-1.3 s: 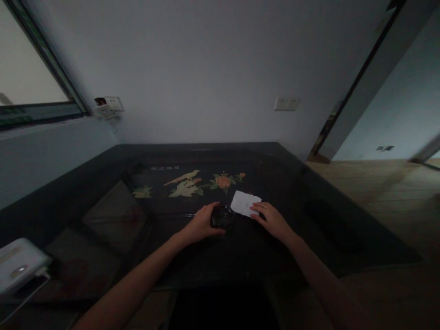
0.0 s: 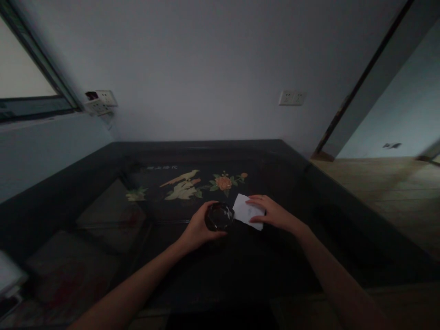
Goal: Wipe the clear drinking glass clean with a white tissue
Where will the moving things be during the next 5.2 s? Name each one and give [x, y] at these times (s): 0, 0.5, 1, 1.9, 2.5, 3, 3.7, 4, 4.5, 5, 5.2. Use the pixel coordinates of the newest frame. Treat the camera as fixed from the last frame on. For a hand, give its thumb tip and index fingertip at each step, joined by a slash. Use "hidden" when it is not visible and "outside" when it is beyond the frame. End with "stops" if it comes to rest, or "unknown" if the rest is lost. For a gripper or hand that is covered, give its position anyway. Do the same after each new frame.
clear drinking glass: [219, 216] [213, 204] [216, 208] [213, 202] [217, 198] [216, 197] [218, 198] [217, 197] stops
white tissue: [250, 212] [247, 212] [243, 208] [225, 202] [225, 209] [221, 204] [221, 208] [223, 201] [220, 207] [217, 206] [222, 206]
left hand: [225, 235]/[219, 205] [217, 221]/[209, 192] [204, 199]/[211, 192] [208, 195]/[219, 189] [210, 198]/[210, 186] [206, 199]/[210, 187] [208, 201]/[209, 188] [208, 197]/[210, 187] [208, 201]/[211, 190] [203, 200]/[208, 187] [206, 196]/[211, 190]
right hand: [251, 220]/[246, 203] [256, 231]/[248, 211] [255, 210]/[243, 204] [234, 207]/[220, 193] [221, 222]/[213, 207] [221, 218]/[209, 210] [220, 216]/[211, 209] [222, 215]/[212, 209] [221, 218]/[211, 216] [222, 220]/[208, 213] [223, 214]/[215, 211]

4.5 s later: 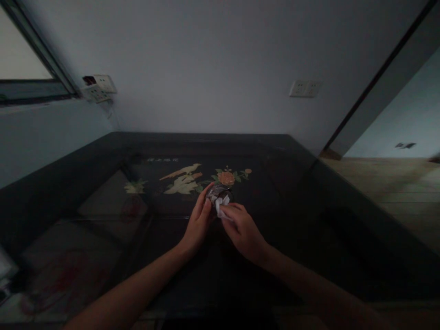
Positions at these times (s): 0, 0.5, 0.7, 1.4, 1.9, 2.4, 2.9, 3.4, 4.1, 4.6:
white tissue: [222, 205] [219, 205] [224, 204] [220, 208] [224, 206] [222, 216] [224, 208] [221, 217] [222, 210] [222, 213]
right hand: [223, 217]/[212, 215] [224, 220]/[209, 211] [225, 213]/[217, 209] [222, 223]/[208, 209] [221, 222]/[210, 211] [219, 231]/[214, 211] [221, 221]/[213, 211] [214, 232]/[211, 215] [217, 224]/[211, 215] [218, 222]/[212, 212]

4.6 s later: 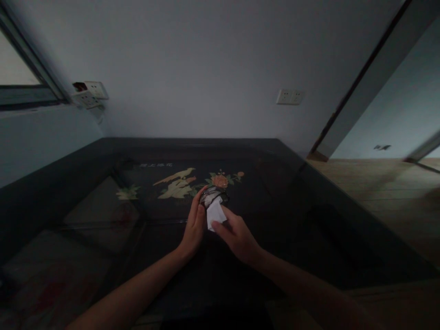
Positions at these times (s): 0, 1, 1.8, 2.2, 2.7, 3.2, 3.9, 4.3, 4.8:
clear drinking glass: [214, 199] [218, 203] [215, 199] [217, 207] [214, 200] stops
left hand: [201, 203]/[205, 188] [208, 203]/[212, 191] [204, 198]/[211, 189] [209, 199]/[217, 195] [199, 202]/[206, 189] [196, 196]/[204, 184] [199, 196]/[208, 188] [199, 204]/[204, 188] [204, 195]/[210, 191]
right hand: [211, 222]/[205, 213] [212, 219]/[212, 218] [212, 228]/[210, 221] [210, 236]/[217, 228] [216, 217]/[207, 206] [197, 240]/[201, 214] [207, 230]/[203, 215] [212, 224]/[207, 206] [215, 221]/[208, 214]

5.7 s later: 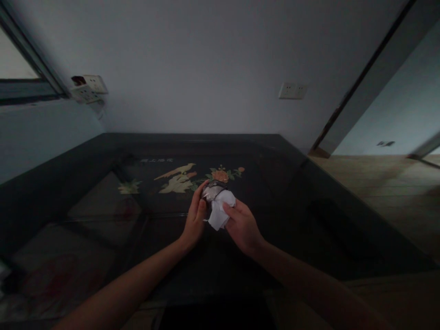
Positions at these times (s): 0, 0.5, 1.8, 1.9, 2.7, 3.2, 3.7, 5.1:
white tissue: [221, 209] [215, 200] [229, 202] [224, 203] [217, 204] [211, 203] [215, 203] [208, 201]
left hand: [203, 199]/[206, 183] [204, 188]/[212, 185] [215, 206]/[213, 180] [209, 202]/[214, 182] [206, 191]/[213, 180] [202, 188]/[207, 179] [206, 188]/[216, 189] [198, 184]/[209, 180]
right hand: [221, 203]/[213, 200] [217, 219]/[207, 213] [220, 207]/[218, 208] [218, 211]/[214, 207] [211, 214]/[207, 209] [206, 206]/[204, 208] [212, 218]/[210, 209] [197, 221]/[200, 207]

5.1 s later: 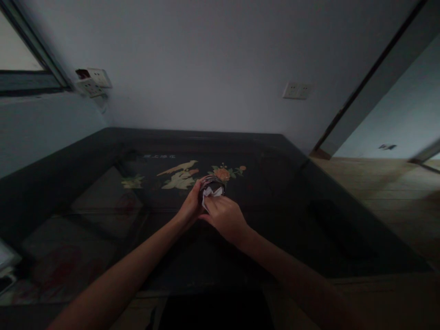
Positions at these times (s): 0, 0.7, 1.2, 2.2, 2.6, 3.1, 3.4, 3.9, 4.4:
white tissue: [211, 195] [221, 199] [215, 196] [220, 197] [214, 200] [214, 198] [214, 193] [222, 198] [217, 199]
left hand: [202, 179]/[212, 176] [212, 187]/[221, 186] [204, 181]/[212, 177] [208, 184]/[215, 187] [205, 183]/[212, 181] [201, 181]/[209, 175] [203, 180]/[212, 179] [209, 185]/[215, 185] [203, 182]/[212, 180]
right hand: [200, 215]/[203, 201] [215, 211]/[214, 213] [215, 192]/[211, 185] [214, 210]/[212, 199] [211, 202]/[206, 205] [212, 197]/[207, 202] [214, 209]/[204, 205] [217, 210]/[209, 201] [215, 195]/[210, 189]

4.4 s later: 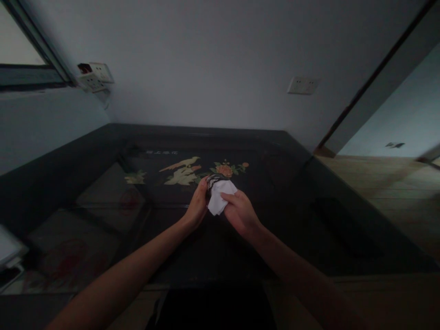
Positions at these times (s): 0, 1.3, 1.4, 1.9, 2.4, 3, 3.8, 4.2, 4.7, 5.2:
white tissue: [221, 196] [219, 197] [216, 198] [217, 198] [220, 195] [221, 195] [216, 199] [217, 196] [222, 197] [213, 192]
right hand: [218, 192]/[213, 186] [215, 207]/[211, 206] [213, 205]/[208, 201] [215, 196]/[208, 191] [217, 208]/[213, 199] [217, 208]/[215, 197] [213, 200]/[207, 201] [216, 207]/[211, 198] [219, 194]/[215, 191] [214, 201]/[205, 201]

